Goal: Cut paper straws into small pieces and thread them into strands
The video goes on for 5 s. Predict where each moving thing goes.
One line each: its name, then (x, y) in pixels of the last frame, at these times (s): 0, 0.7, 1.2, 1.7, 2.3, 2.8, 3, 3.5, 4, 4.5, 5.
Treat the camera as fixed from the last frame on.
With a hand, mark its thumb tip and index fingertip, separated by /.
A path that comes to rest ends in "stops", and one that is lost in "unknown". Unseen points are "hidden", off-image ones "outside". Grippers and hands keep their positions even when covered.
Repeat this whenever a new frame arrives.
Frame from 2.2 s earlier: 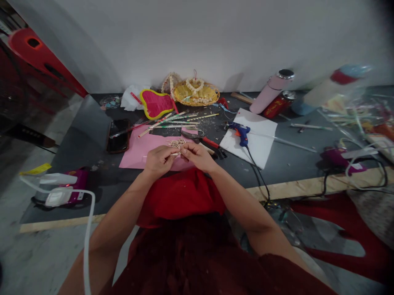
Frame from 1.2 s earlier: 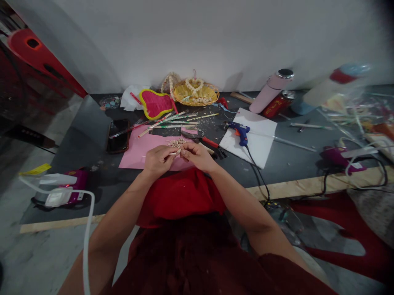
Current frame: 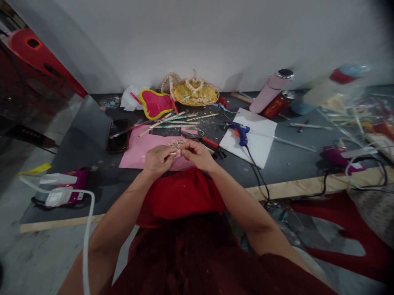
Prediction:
thin pale threading stick: (173, 153) (173, 153) (173, 154) (173, 152) (145, 153) stops

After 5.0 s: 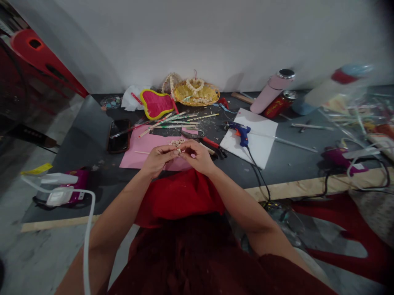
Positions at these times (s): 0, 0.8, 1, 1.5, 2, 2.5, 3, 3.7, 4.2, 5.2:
red-handled metal shears: (203, 139) (203, 139) (203, 139) (203, 139) (203, 139) (200, 140) (200, 133) (197, 132) (184, 142) (182, 142)
small paper straw piece: (179, 151) (178, 151) (179, 151) (178, 151) (178, 150) (173, 146) (169, 144) (166, 142) (160, 138) (161, 138)
left hand: (180, 153)/(180, 152) (179, 154)/(180, 151) (179, 154)/(180, 152) (180, 152)/(181, 153) (180, 153)/(182, 151) (175, 148)/(176, 147) (171, 145)/(172, 145) (168, 143)/(169, 142) (161, 140)/(162, 140) (162, 140)/(163, 141)
right hand: (180, 154)/(179, 150) (181, 154)/(179, 153) (181, 153)/(179, 152) (181, 153)/(179, 151) (182, 152)/(178, 151) (198, 144)/(201, 140) (199, 136)/(202, 138) (196, 147)/(193, 139) (192, 155)/(185, 146) (189, 153)/(184, 146)

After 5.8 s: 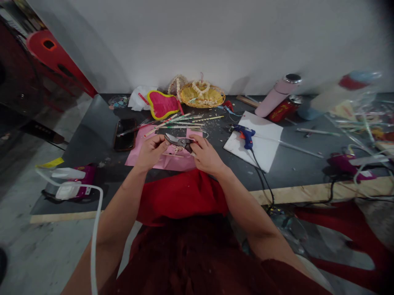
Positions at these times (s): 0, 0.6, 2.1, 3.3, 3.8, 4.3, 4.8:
right hand: (195, 156)/(188, 148) (193, 153)/(189, 141) (194, 155)/(189, 139) (194, 156)/(187, 139) stops

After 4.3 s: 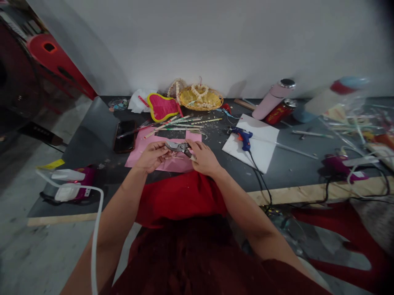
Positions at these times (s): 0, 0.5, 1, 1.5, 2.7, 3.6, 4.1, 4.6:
red-handled metal shears: (187, 150) (188, 149) (190, 148) (203, 140) stops
thin pale threading stick: (170, 157) (170, 157) (170, 157) (170, 157) (150, 156) (181, 149) (186, 146) (186, 146)
left hand: (172, 149)/(171, 148) (174, 149)/(172, 149) (172, 146)/(170, 149) (176, 150)/(176, 151) (172, 148)/(172, 149) (178, 149)/(181, 146) stops
right hand: (193, 158)/(186, 140) (193, 158)/(185, 142) (193, 156)/(189, 141) (197, 148)/(203, 131) (193, 148)/(189, 147) (187, 148)/(185, 148) (185, 149)/(184, 151) (185, 151)/(182, 149)

